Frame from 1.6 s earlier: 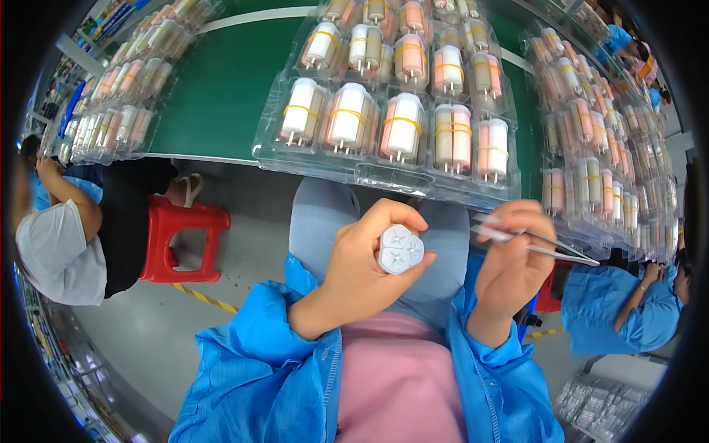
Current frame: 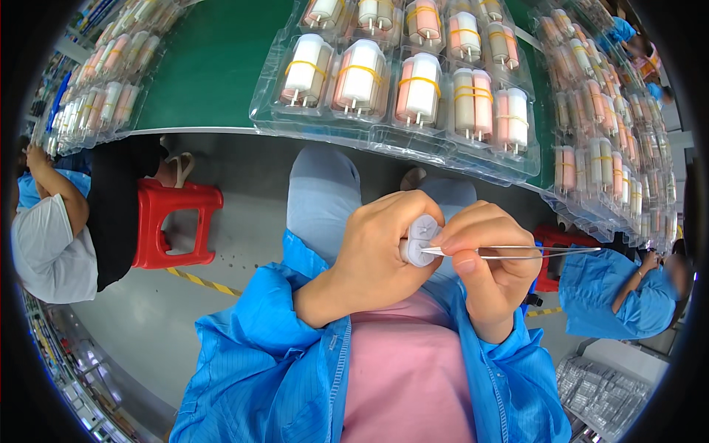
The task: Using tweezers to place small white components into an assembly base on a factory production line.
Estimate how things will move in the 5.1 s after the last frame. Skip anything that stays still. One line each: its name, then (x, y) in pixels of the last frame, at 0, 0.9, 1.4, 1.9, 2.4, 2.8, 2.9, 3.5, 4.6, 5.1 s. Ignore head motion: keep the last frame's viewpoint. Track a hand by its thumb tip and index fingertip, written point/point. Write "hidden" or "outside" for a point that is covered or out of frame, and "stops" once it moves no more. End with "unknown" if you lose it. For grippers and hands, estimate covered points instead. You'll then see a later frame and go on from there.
three-tube bundle with white caps: (420, 241) (422, 239) (422, 247) (426, 254) stops
metal tweezers with white tips: (510, 251) (504, 298) (525, 260) (518, 253) (518, 251) (521, 252) (520, 252) (518, 283) (518, 261) (519, 269)
left hand: (451, 249)/(435, 229) (423, 241)/(428, 222) (447, 264)/(441, 244) (447, 265)/(439, 244) (448, 265)/(442, 243) (446, 265)/(441, 244) (446, 265)/(440, 244) (429, 251)/(432, 231) (442, 251)/(436, 235) (440, 257)/(436, 239)
right hand: (442, 258)/(450, 244) (419, 268)/(436, 254) (464, 268)/(471, 242) (454, 254)/(461, 235) (452, 250)/(459, 234) (449, 250)/(458, 240) (448, 251)/(457, 241) (434, 253)/(444, 244) (455, 257)/(462, 241) (443, 263)/(455, 249)

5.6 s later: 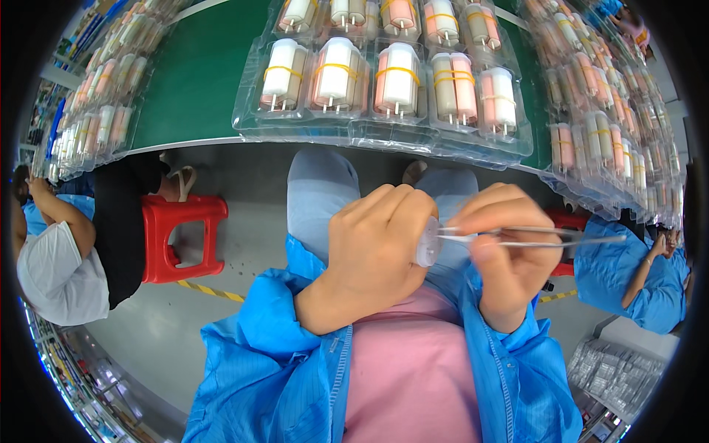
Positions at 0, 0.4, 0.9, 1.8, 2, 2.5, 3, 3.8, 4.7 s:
three-tube bundle with white caps: (428, 241) (426, 238) (435, 224) (430, 231) (429, 231) (427, 234) (424, 231) (426, 242) (426, 247)
metal tweezers with white tips: (530, 237) (526, 240) (526, 234) (516, 245) (514, 242) (514, 246) (512, 255) (531, 246) (521, 246)
left hand: (420, 230)/(423, 219) (426, 234)/(426, 217) (447, 248)/(445, 206) (446, 246)/(441, 209) (445, 246)/(439, 212) (440, 243)/(436, 216) (436, 233)/(430, 212) (438, 253)/(437, 226) (444, 255)/(439, 227)
right hand: (462, 243)/(469, 222) (487, 247)/(482, 209) (482, 238)/(480, 208) (452, 247)/(456, 227) (451, 245)/(455, 227) (451, 247)/(454, 233) (437, 248)/(445, 235) (470, 249)/(474, 228) (451, 244)/(458, 224)

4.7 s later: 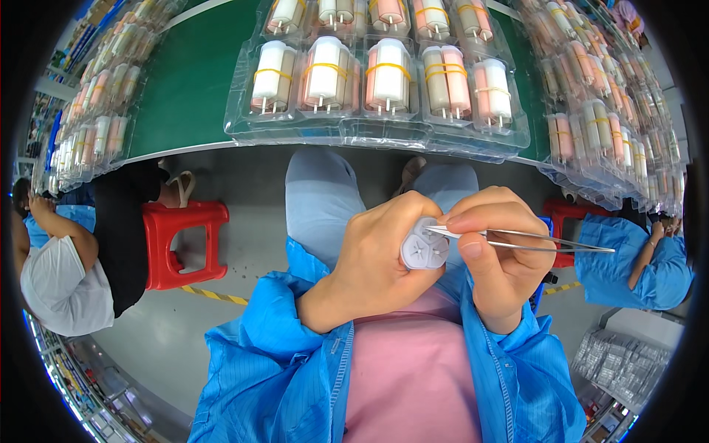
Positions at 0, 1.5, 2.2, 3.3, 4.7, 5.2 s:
three-tube bundle with white caps: (424, 245) hidden (423, 243) (407, 238) (419, 240) (421, 242)
metal tweezers with white tips: (521, 240) (522, 233) (519, 244) (527, 231) (510, 286) (510, 282)
right hand: (448, 241)/(454, 221) (452, 233)/(460, 219) (438, 239)/(446, 229) (471, 240)/(471, 216) (422, 271)/(445, 242) (425, 271)/(446, 241)

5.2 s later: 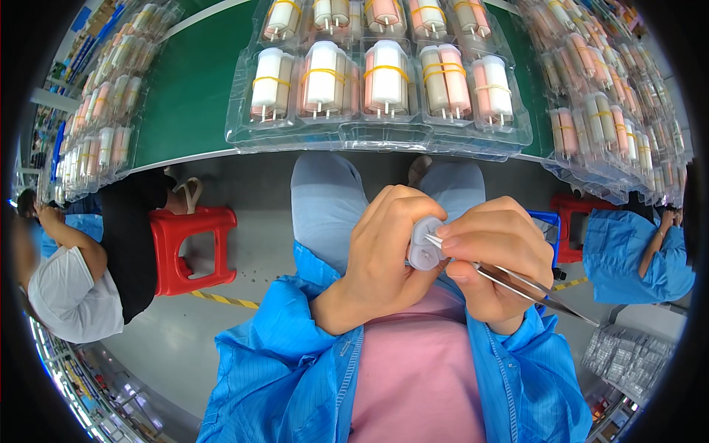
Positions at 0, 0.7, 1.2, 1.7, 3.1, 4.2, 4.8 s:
three-tube bundle with white caps: (425, 244) (427, 241) (426, 240) (422, 237) (423, 234) (434, 225) (425, 233)
metal tweezers with white tips: (514, 284) (517, 276) (519, 271) (524, 264) (522, 260) (535, 228) (513, 250)
left hand: (447, 245)/(441, 214) (449, 249)/(442, 215) (448, 248)/(442, 213) (462, 256)/(443, 216) (464, 263)/(448, 219) (451, 244)/(436, 191) (447, 235)/(434, 206)

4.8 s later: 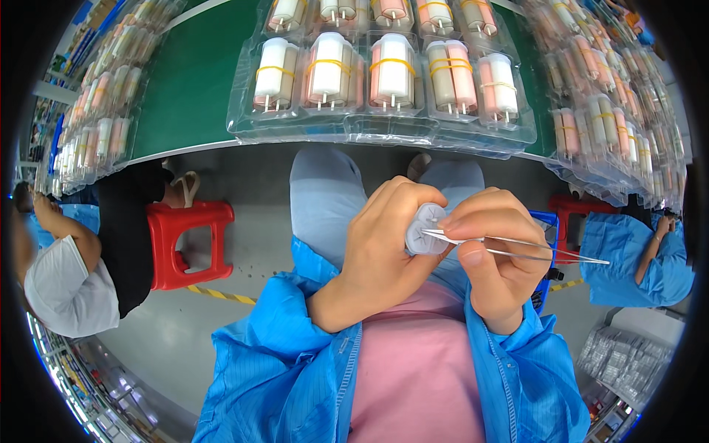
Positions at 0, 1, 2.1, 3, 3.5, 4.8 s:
metal tweezers with white tips: (516, 247) (513, 247) (517, 245) (531, 242) (522, 244) (525, 233)
left hand: (449, 232)/(437, 202) (447, 230)/(435, 200) (439, 230)/(434, 204) (435, 228)/(430, 206) (444, 229)/(433, 207) (446, 233)/(439, 209)
right hand: (447, 250)/(452, 227) (440, 246)/(447, 228) (436, 245)/(445, 232) (463, 244)/(466, 224) (457, 243)/(460, 221) (461, 232)/(464, 215)

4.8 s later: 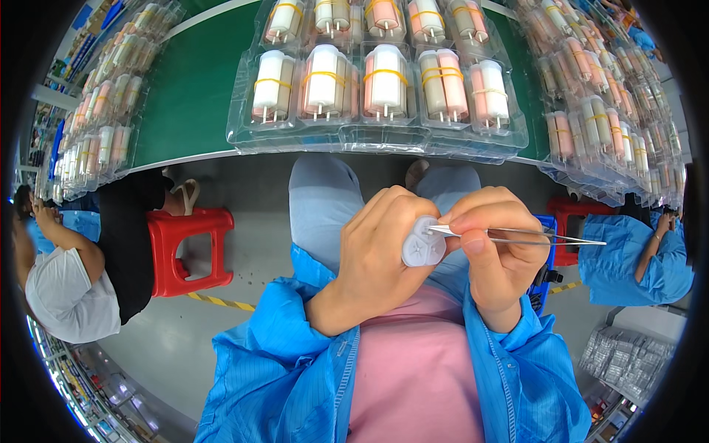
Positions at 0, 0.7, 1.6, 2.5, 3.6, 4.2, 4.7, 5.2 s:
three-tube bundle with white caps: (423, 243) (422, 241) (422, 241) (432, 233) (419, 239) (401, 229) outside outside
metal tweezers with white tips: (517, 236) (514, 247) (533, 235) (524, 225) (528, 230) (580, 192) (541, 108) (543, 118)
left hand: (441, 238)/(433, 215) (431, 235)/(428, 215) (462, 263)/(440, 229) (456, 236)/(428, 208) (465, 272)/(451, 233) (445, 266)/(433, 206) outside outside
right hand: (454, 237)/(457, 220) (436, 241)/(446, 228) (482, 244)/(483, 213) (481, 231)/(474, 200) (488, 236)/(482, 204) (548, 162)/(545, 140) (518, 90)/(516, 82) (512, 97)/(513, 89)

